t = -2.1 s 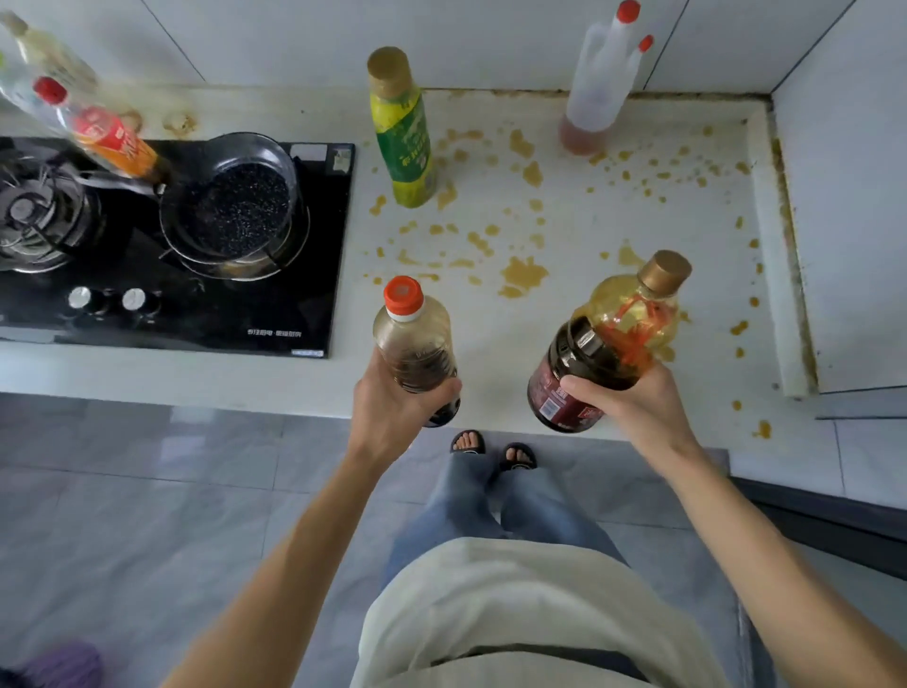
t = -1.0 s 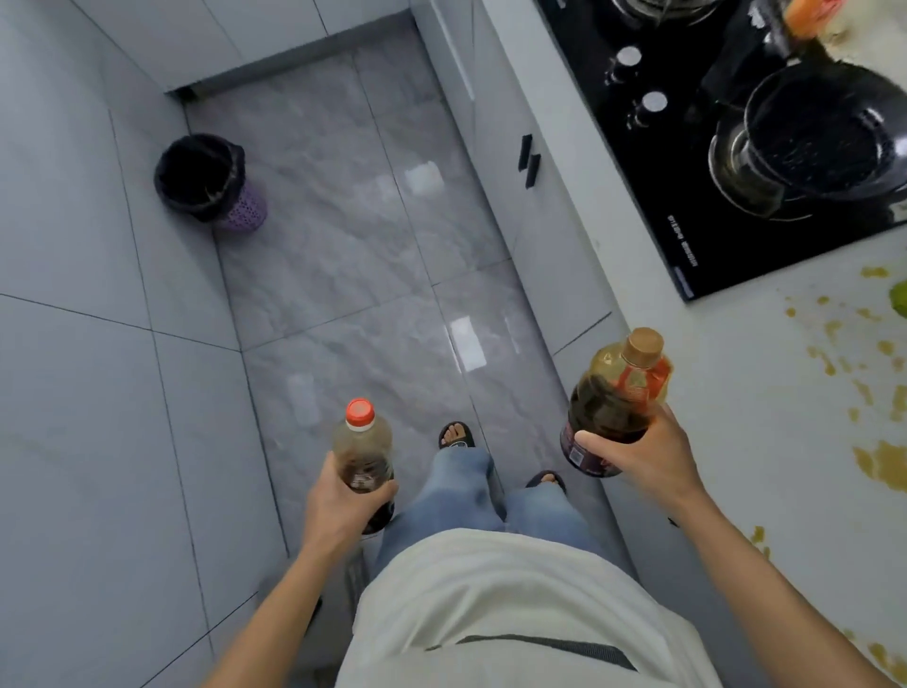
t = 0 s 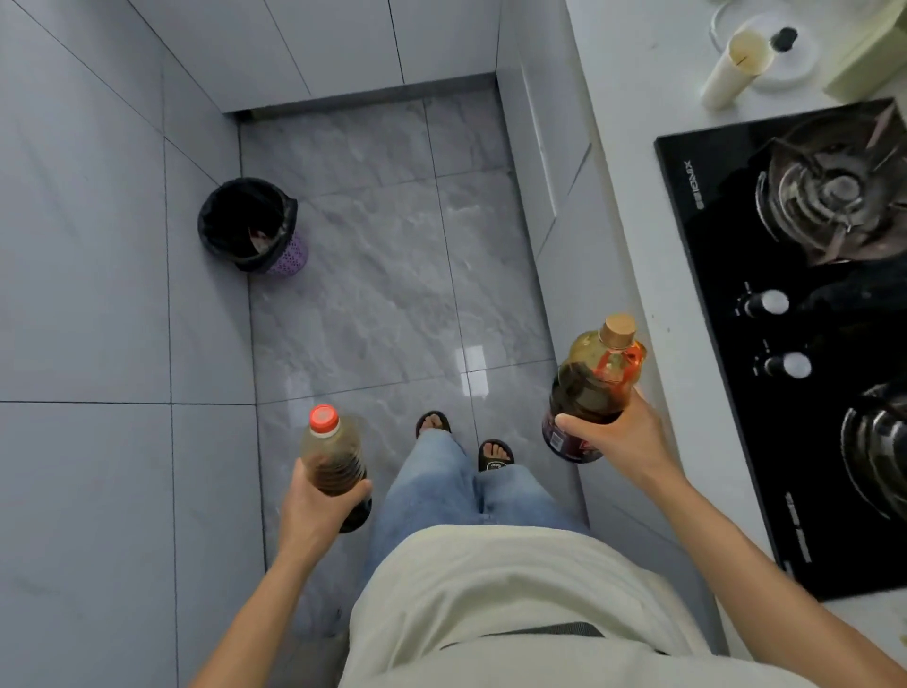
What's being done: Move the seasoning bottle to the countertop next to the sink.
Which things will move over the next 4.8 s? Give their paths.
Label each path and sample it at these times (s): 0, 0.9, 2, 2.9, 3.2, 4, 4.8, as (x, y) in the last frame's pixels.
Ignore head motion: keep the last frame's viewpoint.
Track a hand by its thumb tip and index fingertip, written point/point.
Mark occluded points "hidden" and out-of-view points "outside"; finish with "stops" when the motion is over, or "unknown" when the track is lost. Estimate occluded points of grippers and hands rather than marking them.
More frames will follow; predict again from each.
clear bottle with red cap and dark sauce: (336, 464) (322, 140) outside outside outside outside outside
large soy sauce bottle with gold cap: (592, 392) (523, 162) outside outside outside outside outside
left hand: (371, 487)/(334, 463) (343, 160)/(320, 142) outside outside outside outside outside
right hand: (558, 421)/(587, 381) (489, 184)/(521, 174) outside outside outside outside outside

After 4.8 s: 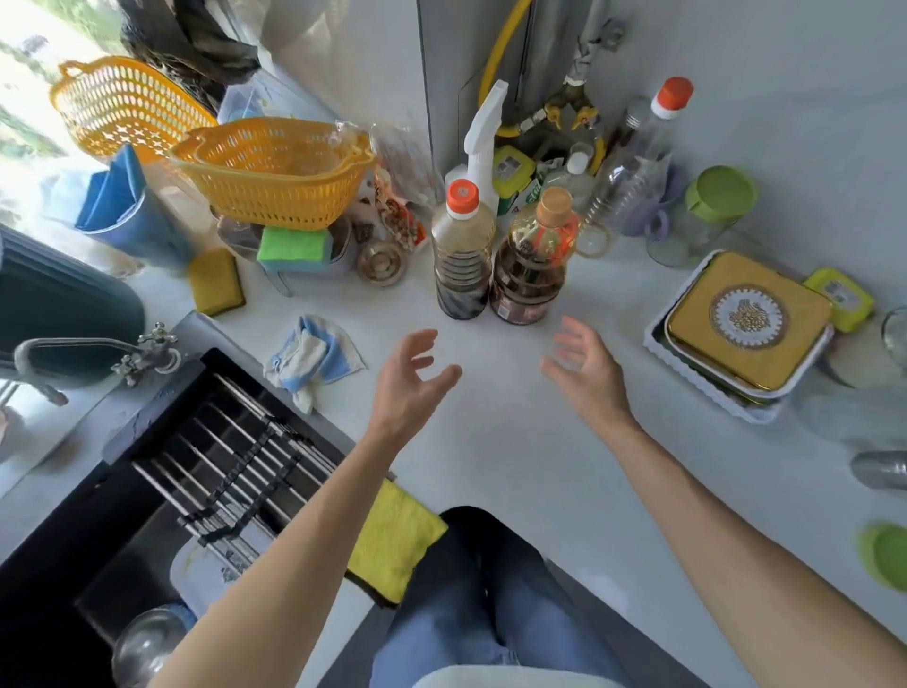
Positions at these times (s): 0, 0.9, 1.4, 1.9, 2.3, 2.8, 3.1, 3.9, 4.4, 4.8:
left hand: (458, 370)/(435, 336) (424, 594)/(433, 581) (557, 649)/(543, 658) outside outside outside outside outside outside outside
right hand: (542, 365)/(561, 324) (624, 633)/(619, 612) outside outside outside outside outside outside outside outside

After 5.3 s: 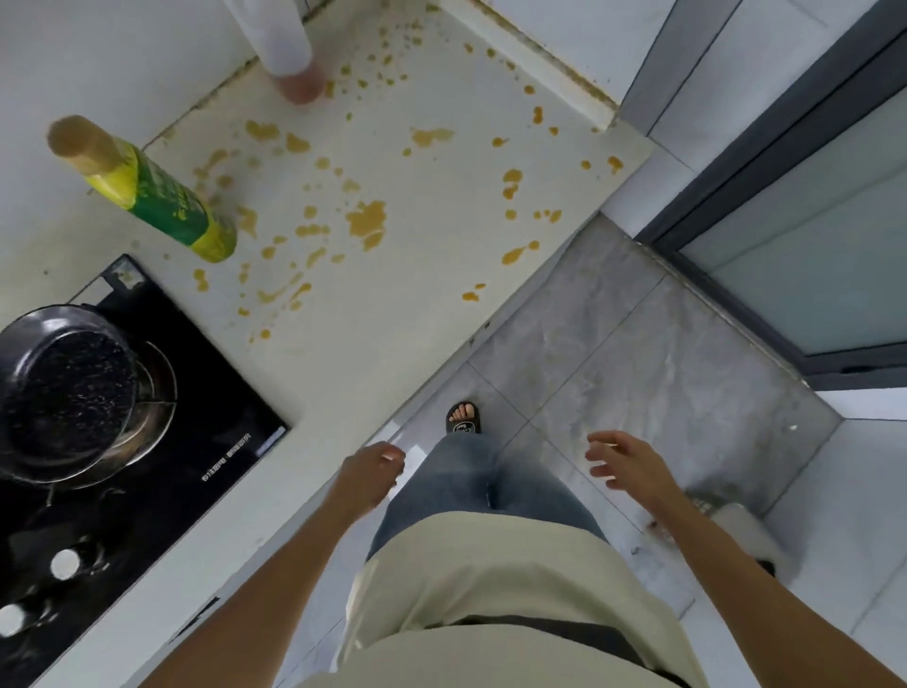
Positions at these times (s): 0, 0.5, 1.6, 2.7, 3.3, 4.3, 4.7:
yellow bottle with green label: (153, 196) (153, 196) (153, 196) (158, 188) (310, 320) (512, 573) outside
translucent white jug with two red caps: (276, 40) (276, 40) (276, 40) (294, 67) (414, 179) (406, 352) (361, 504)
left hand: (394, 461)/(402, 463) (405, 380)/(415, 377) (207, 210)/(155, 240) (214, 192)/(183, 203) (359, 321)/(326, 339) (544, 538)/(536, 565) (589, 642)/(584, 662)
right hand: (594, 445)/(590, 443) (609, 360)/(604, 362) (296, 81)/(318, 49) (283, 114)/(293, 59) (415, 224)/(409, 166) (454, 384)/(405, 355) (423, 543)/(355, 516)

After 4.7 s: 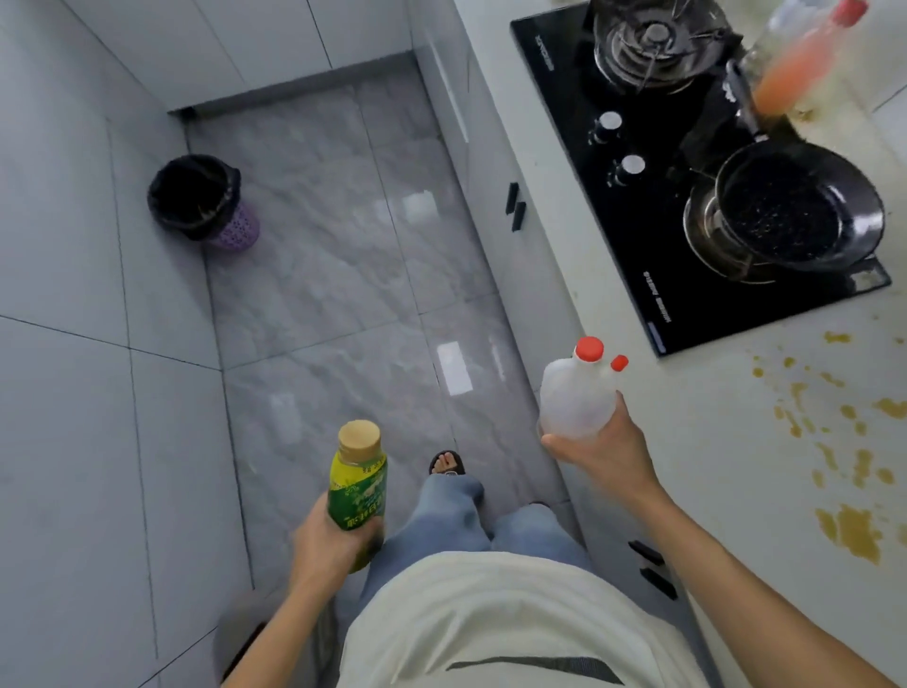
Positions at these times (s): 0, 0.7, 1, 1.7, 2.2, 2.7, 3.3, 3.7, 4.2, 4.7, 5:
yellow bottle with green label: (357, 485) (326, 289) (289, 280) (240, 95) (240, 5) outside outside outside outside outside outside
translucent white jug with two red caps: (578, 393) (541, 269) (474, 162) (425, 63) outside outside outside outside outside outside outside
left hand: (377, 527)/(360, 509) (347, 319)/(326, 303) (316, 309)/(295, 301) (258, 118)/(245, 117) (254, 29)/(242, 27) outside outside outside outside outside outside
right hand: (544, 441)/(587, 393) (517, 310)/(553, 280) (459, 208)/(483, 169) (410, 98)/(428, 90) outside outside outside outside outside outside outside

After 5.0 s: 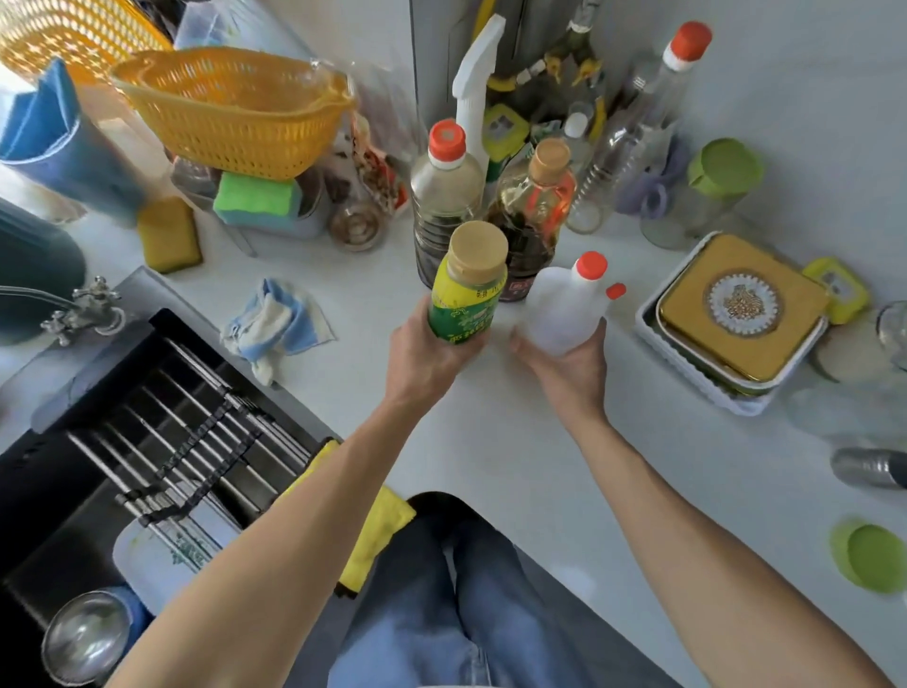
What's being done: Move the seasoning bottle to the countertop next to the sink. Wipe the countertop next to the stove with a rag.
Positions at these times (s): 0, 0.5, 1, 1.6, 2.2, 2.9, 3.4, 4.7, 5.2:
yellow bottle with green label: (466, 288) (465, 309) (465, 309) (465, 309) (465, 309) (465, 309) (465, 309) hidden hidden
yellow rag with black trim: (368, 525) (368, 525) (368, 525) (345, 496) (433, 485) outside outside outside outside
left hand: (486, 336)/(458, 313) (436, 380)/(410, 338) (266, 589)/(255, 554) (306, 600)/(266, 565) (302, 597)/(321, 578) (432, 588)/(441, 591) outside outside outside
right hand: (513, 338)/(572, 312) (522, 401)/(562, 351) (353, 543)/(341, 490) (322, 535)/(316, 483) (433, 493)/(433, 481) outside outside outside outside

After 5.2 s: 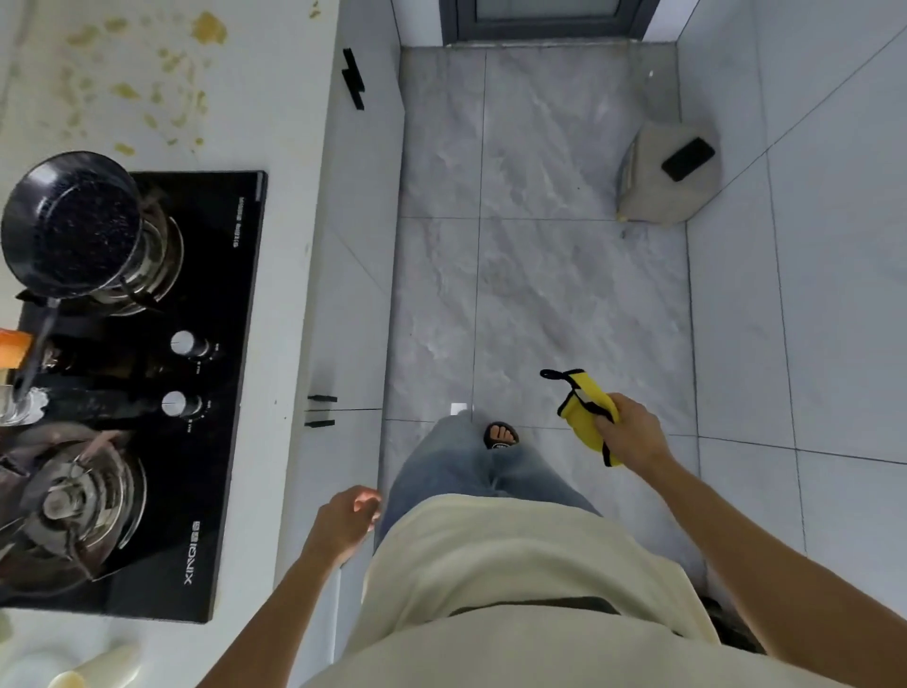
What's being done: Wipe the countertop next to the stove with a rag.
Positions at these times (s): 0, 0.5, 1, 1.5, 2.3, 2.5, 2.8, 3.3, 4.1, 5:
yellow rag with black trim: (588, 414) (561, 284) (590, 205) (452, 56) outside outside (272, 12) (287, 36) outside (213, 41)
left hand: (370, 500)/(382, 507) (373, 356)/(381, 364) (385, 221)/(392, 236) (399, 268)/(407, 279) (283, 105)/(286, 100) (270, 88)/(266, 94) (287, 80)/(259, 98) (298, 92)/(262, 102) (295, 83)/(267, 106) (290, 86)/(248, 104)
right hand: (602, 420)/(594, 412) (572, 287)/(562, 283) (595, 203)/(591, 206) (458, 53)/(466, 55) outside outside (295, 16)/(263, 14) (302, 60)/(274, 47) outside (231, 66)/(200, 57)

